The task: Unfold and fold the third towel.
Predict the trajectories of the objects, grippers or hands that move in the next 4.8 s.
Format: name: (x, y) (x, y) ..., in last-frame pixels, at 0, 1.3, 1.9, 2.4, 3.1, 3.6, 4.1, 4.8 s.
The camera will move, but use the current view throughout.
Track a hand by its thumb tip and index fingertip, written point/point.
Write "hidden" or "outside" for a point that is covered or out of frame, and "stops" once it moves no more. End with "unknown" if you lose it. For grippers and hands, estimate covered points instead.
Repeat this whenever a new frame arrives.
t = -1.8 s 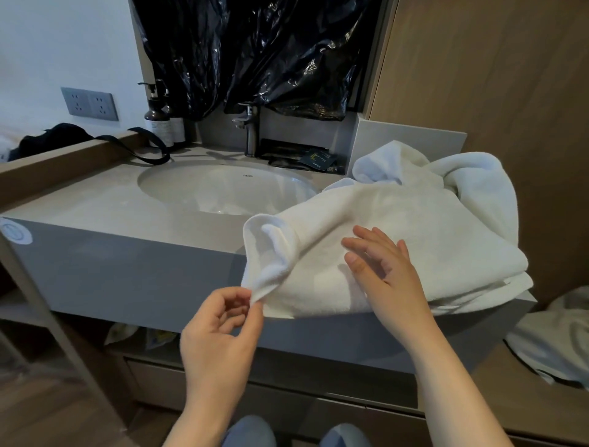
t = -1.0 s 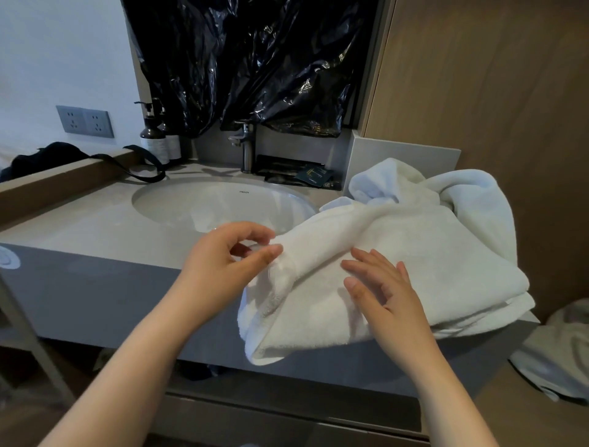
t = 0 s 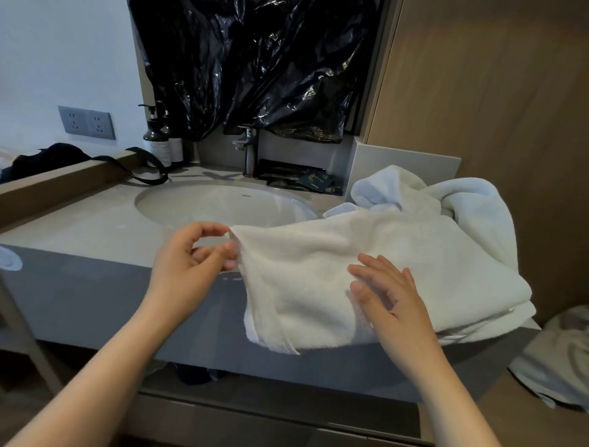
white hand towel: (382, 272) (373, 280) (372, 285) (376, 282) (375, 279) (378, 278) (371, 280) (391, 286)
left hand: (231, 242)/(228, 233) (252, 340)/(248, 323) (244, 343)/(246, 320) (294, 350)/(261, 326) (240, 337)/(248, 320) (246, 356)/(243, 297) (290, 307)/(289, 286) (380, 223)/(373, 212)
right hand: (357, 283)/(342, 268) (277, 359)/(287, 362) (304, 351)/(303, 344) (359, 311)/(350, 300) (368, 298)/(359, 278) (376, 293)/(366, 277) (414, 249)/(410, 238) (452, 217)/(457, 235)

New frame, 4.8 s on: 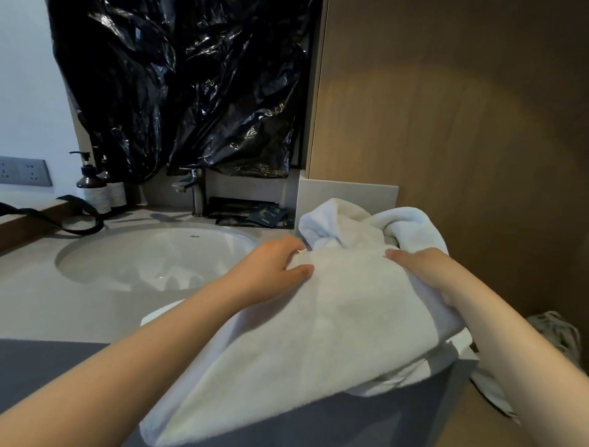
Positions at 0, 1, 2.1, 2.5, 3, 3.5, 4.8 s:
white hand towel: (331, 327) (366, 308) (369, 258) (350, 291) (348, 293) (342, 286) (337, 268)
left hand: (311, 263)/(306, 251) (319, 305)/(288, 310) (279, 270)/(270, 268) (266, 315)/(263, 321) (195, 304)/(198, 312) (211, 312)/(200, 339) (207, 247)/(205, 226)
right hand: (386, 249)/(394, 266) (439, 151)/(430, 170) (457, 241)/(458, 241) (394, 276)/(398, 264) (246, 299)/(246, 287) (230, 279)/(234, 286) (277, 300)/(265, 289)

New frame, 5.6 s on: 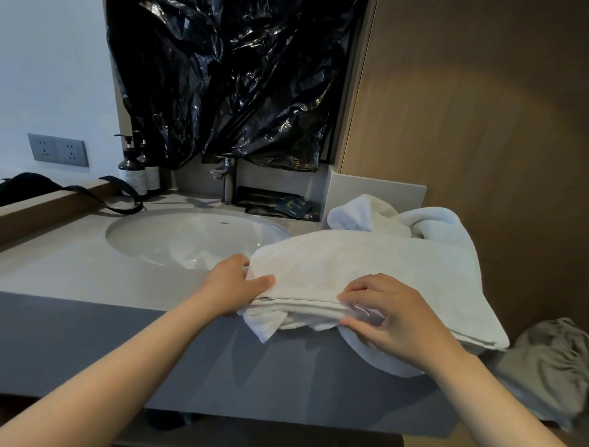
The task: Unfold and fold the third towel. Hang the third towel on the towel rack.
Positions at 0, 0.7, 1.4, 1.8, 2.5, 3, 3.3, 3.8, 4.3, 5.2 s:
white hand towel: (373, 267) (357, 277) (358, 275) (365, 279) (391, 284) (381, 288) (372, 296) (432, 189) outside outside
left hand: (272, 275)/(251, 267) (284, 236)/(270, 249) (298, 231)/(290, 220) (361, 284)/(351, 248) (402, 272)/(393, 244) (414, 250)/(393, 248) (420, 242)/(403, 240) (469, 137)/(447, 134) outside unknown
right hand: (342, 319)/(337, 303) (336, 245)/(336, 230) (361, 269)/(356, 244) (446, 306)/(450, 285) (467, 319)/(465, 328) (471, 325)/(469, 320) (482, 310)/(475, 312) (586, 185)/(547, 220) outside unknown

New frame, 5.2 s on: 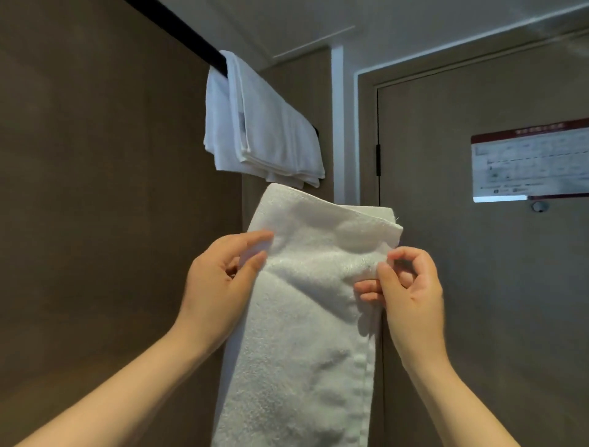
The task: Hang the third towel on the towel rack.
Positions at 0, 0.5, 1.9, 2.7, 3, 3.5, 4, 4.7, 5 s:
white hand towel: (304, 341) (294, 256) (164, 111) (169, 125) (159, 113) (154, 89) (164, 88) (173, 85) (179, 91)
left hand: (263, 254)/(273, 236) (265, 215)/(262, 168) outside (147, 10)/outside outside outside outside (152, 19)/outside (158, 52)/(131, 66)
right hand: (385, 261)/(387, 258) (312, 231)/(343, 174) (188, 31)/outside (186, 18)/(195, 40) (183, 12)/(192, 37) (225, 55)/(228, 64) (226, 55)/(220, 68) (216, 39)/(234, 69) (218, 83)/(218, 95)

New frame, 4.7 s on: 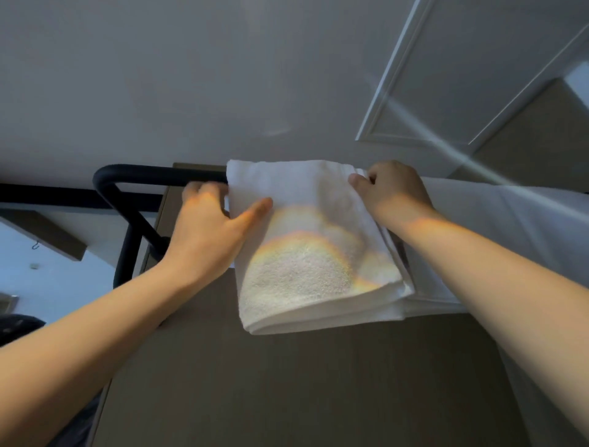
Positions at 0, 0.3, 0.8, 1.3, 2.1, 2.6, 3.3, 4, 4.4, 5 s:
white hand towel: (313, 240) (307, 247) (308, 231) (300, 232) (294, 237) (290, 235) (301, 236) (301, 239) (301, 237) (303, 241)
left hand: (268, 198)/(247, 197) (260, 225)/(265, 242) (251, 224)/(263, 241) (257, 258)/(247, 291) (252, 276)/(257, 289) (242, 274)/(253, 284) (256, 277)/(233, 259) (253, 285)/(241, 272) (262, 286)/(254, 276) (226, 377)/(223, 357)
right hand: (355, 174)/(377, 191) (353, 217)/(362, 229) (365, 206)/(362, 221) (344, 243)/(339, 245) (362, 252)/(352, 270) (353, 268)/(341, 267) (375, 273)/(377, 286) (373, 287)/(381, 286) (375, 280)/(380, 281) (334, 407)/(342, 398)

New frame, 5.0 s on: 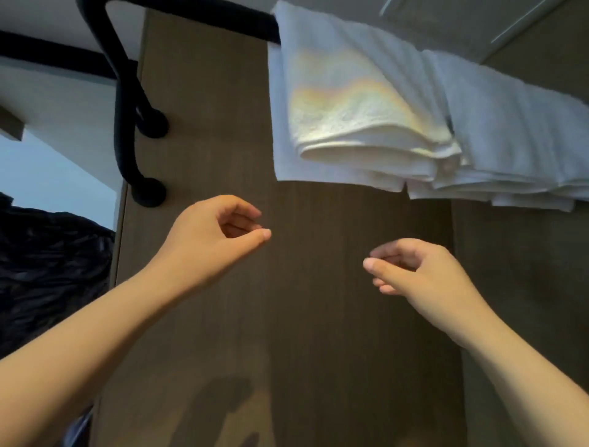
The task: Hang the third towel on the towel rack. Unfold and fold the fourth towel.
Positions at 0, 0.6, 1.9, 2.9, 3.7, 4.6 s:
left hand: (271, 234)/(264, 220) outside unknown
right hand: (364, 259)/(367, 255) outside outside outside outside outside

